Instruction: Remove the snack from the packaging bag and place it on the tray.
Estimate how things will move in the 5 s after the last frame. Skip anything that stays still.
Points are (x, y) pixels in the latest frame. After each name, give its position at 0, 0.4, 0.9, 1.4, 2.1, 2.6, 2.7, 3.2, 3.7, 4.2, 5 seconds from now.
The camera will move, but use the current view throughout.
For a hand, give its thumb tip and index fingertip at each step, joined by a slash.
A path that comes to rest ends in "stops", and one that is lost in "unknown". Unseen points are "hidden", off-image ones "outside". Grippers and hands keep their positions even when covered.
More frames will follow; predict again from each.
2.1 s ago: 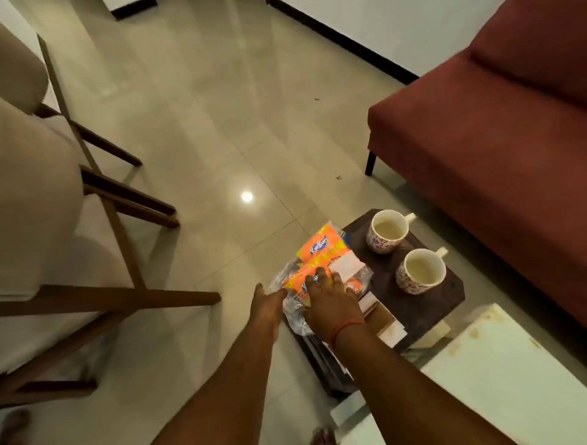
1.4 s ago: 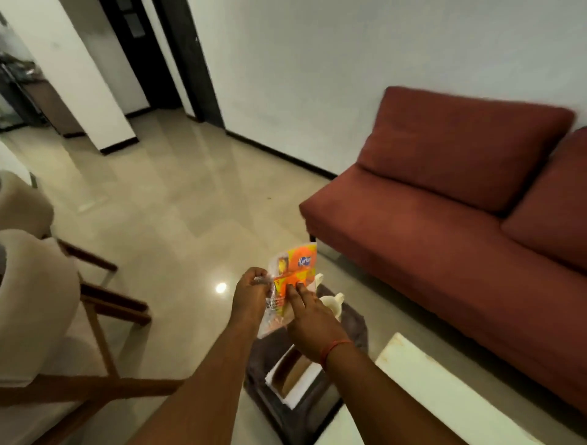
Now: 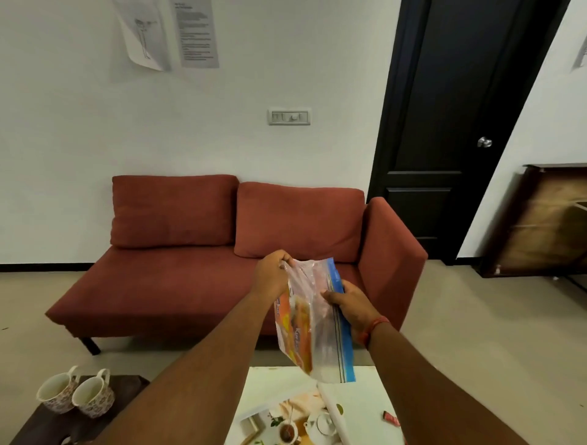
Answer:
clear zip bag with blue seal: (314, 319) (308, 338) (297, 324) (322, 345) (301, 321) (305, 321) (306, 321) (287, 350) (259, 375) (243, 434) (262, 439)
orange Kurkure snack packet: hidden hidden hidden hidden hidden (298, 325) (304, 321) (286, 346) (298, 326) (298, 439) outside
orange Kurkure snack packet: hidden hidden hidden hidden hidden hidden hidden hidden (239, 373) (225, 428) (238, 424)
orange Kurkure snack packet: hidden hidden hidden hidden hidden hidden hidden hidden (255, 386) (241, 442) (252, 444)
left hand: (276, 270)/(293, 269) (301, 284)/(300, 297) (305, 294)/(313, 292) (313, 304)/(320, 300) (266, 294)/(270, 292) (283, 291)/(291, 286) (286, 289)/(295, 285) (264, 311)/(270, 309) (217, 360)/(222, 351) (199, 419)/(206, 415) (221, 415)/(225, 411)
right hand: (321, 292)/(319, 287) (300, 287)/(300, 290) (306, 299)/(300, 292) (311, 288)/(322, 299) (347, 310)/(350, 307) (304, 340)/(296, 330) (306, 338)/(300, 332) (304, 333)/(301, 333) (318, 318)/(319, 328) (303, 421)/(299, 425) (302, 430)/(301, 431)

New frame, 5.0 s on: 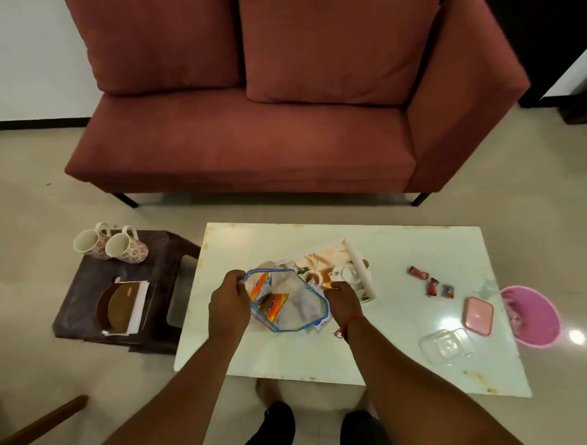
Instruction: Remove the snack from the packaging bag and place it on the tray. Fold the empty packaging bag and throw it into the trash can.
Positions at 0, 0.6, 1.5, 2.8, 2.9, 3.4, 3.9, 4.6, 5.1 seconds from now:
clear zip bag with blue seal: (284, 301) (379, 279) (305, 275) (281, 279) (297, 273) (396, 255) (338, 268) (224, 275) (241, 281)
orange Kurkure snack packet: (260, 286) (344, 260) (301, 271) (318, 277) stops
orange Kurkure snack packet: (274, 306) (289, 302) (313, 295) (270, 282) (285, 277) (363, 277) (324, 272) (326, 282) (299, 293)
left hand: (239, 280)/(244, 276) (344, 249)/(349, 243) (271, 252)/(273, 249) (240, 257)/(245, 254) (258, 250)/(261, 248) (355, 231)/(355, 223) (302, 246)/(301, 241) (189, 278)/(183, 269) (199, 273)/(205, 268)
right hand: (327, 292)/(326, 292) (360, 290)/(351, 261) (313, 261)/(314, 261) (345, 271)/(339, 270) (339, 259)/(334, 260) (377, 268)/(369, 262) (332, 270)/(327, 263) (331, 284)/(330, 285) (320, 281)/(319, 277)

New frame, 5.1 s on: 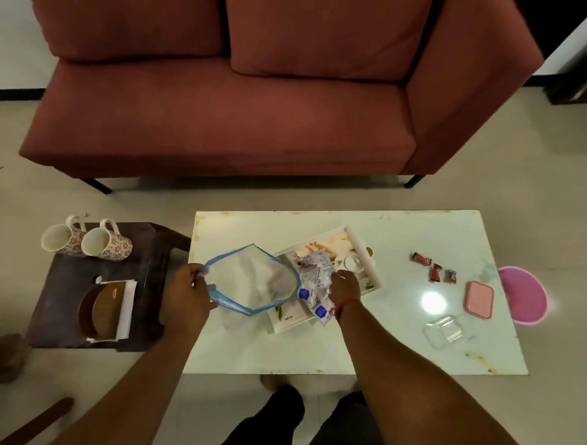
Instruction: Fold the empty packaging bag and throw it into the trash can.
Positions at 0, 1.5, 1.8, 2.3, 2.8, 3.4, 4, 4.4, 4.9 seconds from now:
clear zip bag with blue seal: (249, 283) (374, 208) (341, 211) (341, 247) (378, 226) (407, 226) (404, 164) (382, 153) (383, 175)
left hand: (202, 276)/(208, 270) (375, 212)/(376, 207) (312, 197)/(304, 191) (267, 188)/(272, 188) (320, 178)/(313, 183) (357, 169)/(347, 177) (297, 105)/(303, 109) (312, 137)/(316, 138) (309, 130)/(296, 97)
right hand: (333, 276)/(330, 272) (404, 255)/(388, 235) (412, 238)/(399, 234) (423, 199)/(414, 201) (443, 181)/(436, 176) (417, 172)/(417, 172) (501, 100)/(480, 113) (474, 106)/(466, 110) (482, 130)/(495, 87)

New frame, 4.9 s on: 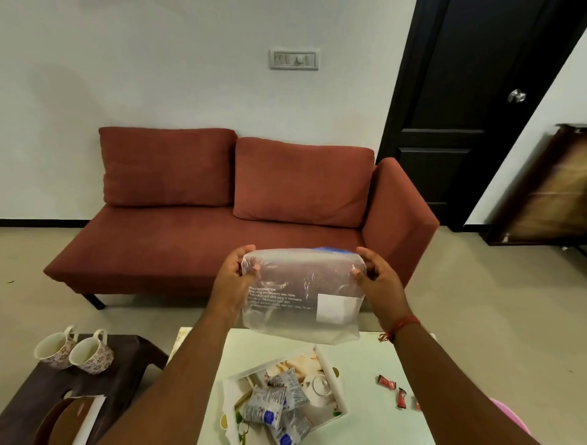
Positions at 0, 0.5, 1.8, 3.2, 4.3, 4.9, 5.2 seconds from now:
clear zip bag with blue seal: (303, 294) (306, 287) (317, 292) (353, 311) (517, 354) (496, 423) (477, 428)
left hand: (259, 266)/(254, 249) (273, 254)/(272, 258) (287, 265)/(295, 263) (360, 310)/(369, 296) outside/(556, 324) (536, 397)/(536, 408) (505, 415)/(497, 412)
right hand: (354, 270)/(356, 249) (327, 281)/(332, 265) (345, 279)/(340, 274) (390, 319)/(378, 288) (572, 351)/(566, 350) (552, 415)/(546, 400) (514, 434)/(520, 413)

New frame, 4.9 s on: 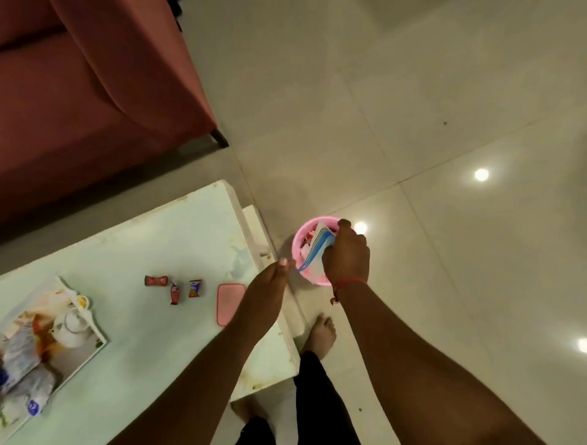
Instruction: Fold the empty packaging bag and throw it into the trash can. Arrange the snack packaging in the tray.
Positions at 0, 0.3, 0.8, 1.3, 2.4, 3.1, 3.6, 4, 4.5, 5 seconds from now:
orange Kurkure snack packet: (28, 395) (28, 395) (28, 395) (28, 395) (28, 395) (28, 395) (28, 395) (28, 395) (48, 386) (35, 364)
orange Kurkure snack packet: (23, 347) (23, 347) (23, 347) (23, 347) (23, 347) (2, 326) (44, 293) (47, 292) stops
left hand: (282, 261)/(295, 266) (255, 290)/(259, 281) (223, 317)/(209, 284) outside outside outside (26, 330)/(29, 313) (31, 324)/(37, 307) outside/(2, 353) outside
right hand: (336, 249)/(337, 228) (321, 263)/(335, 234) (265, 291)/(288, 252) outside outside/(4, 386) (7, 334)/(2, 322) (49, 278)/(66, 274) (51, 281)/(65, 266) (55, 417)/(37, 395) (13, 389)/(13, 386)

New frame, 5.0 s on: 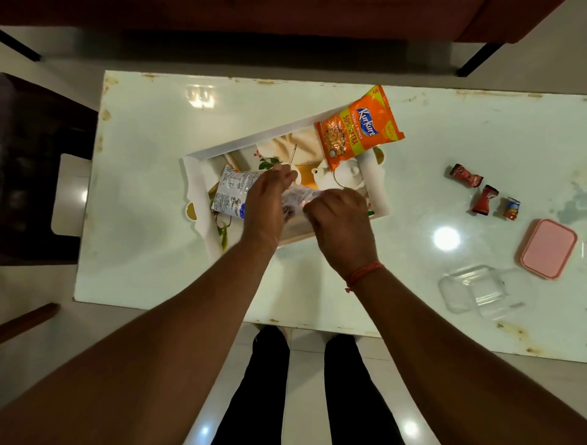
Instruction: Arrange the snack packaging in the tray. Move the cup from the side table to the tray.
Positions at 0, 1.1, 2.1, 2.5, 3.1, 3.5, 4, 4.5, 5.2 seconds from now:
orange Kurkure snack packet: (299, 198) (367, 182) (400, 186) stops
orange Kurkure snack packet: (235, 193) (235, 193) (255, 195) (252, 174) (305, 169) (337, 162) (342, 163) (348, 162) (348, 162)
left hand: (281, 168)/(291, 167) (362, 193)/(360, 194) (231, 199)/(226, 178) (210, 169)/(215, 167) (292, 186)/(295, 181) (331, 181)/(333, 167) (325, 180)/(328, 166) (259, 194)/(251, 172) (176, 223)/(167, 194)
right hand: (312, 212)/(309, 210) (399, 171)/(404, 165) (277, 206)/(270, 199) (289, 174)/(272, 164) (329, 170)/(323, 161) (359, 168)/(359, 154) (368, 174)/(371, 150) (276, 195)/(296, 157) (199, 222)/(225, 181)

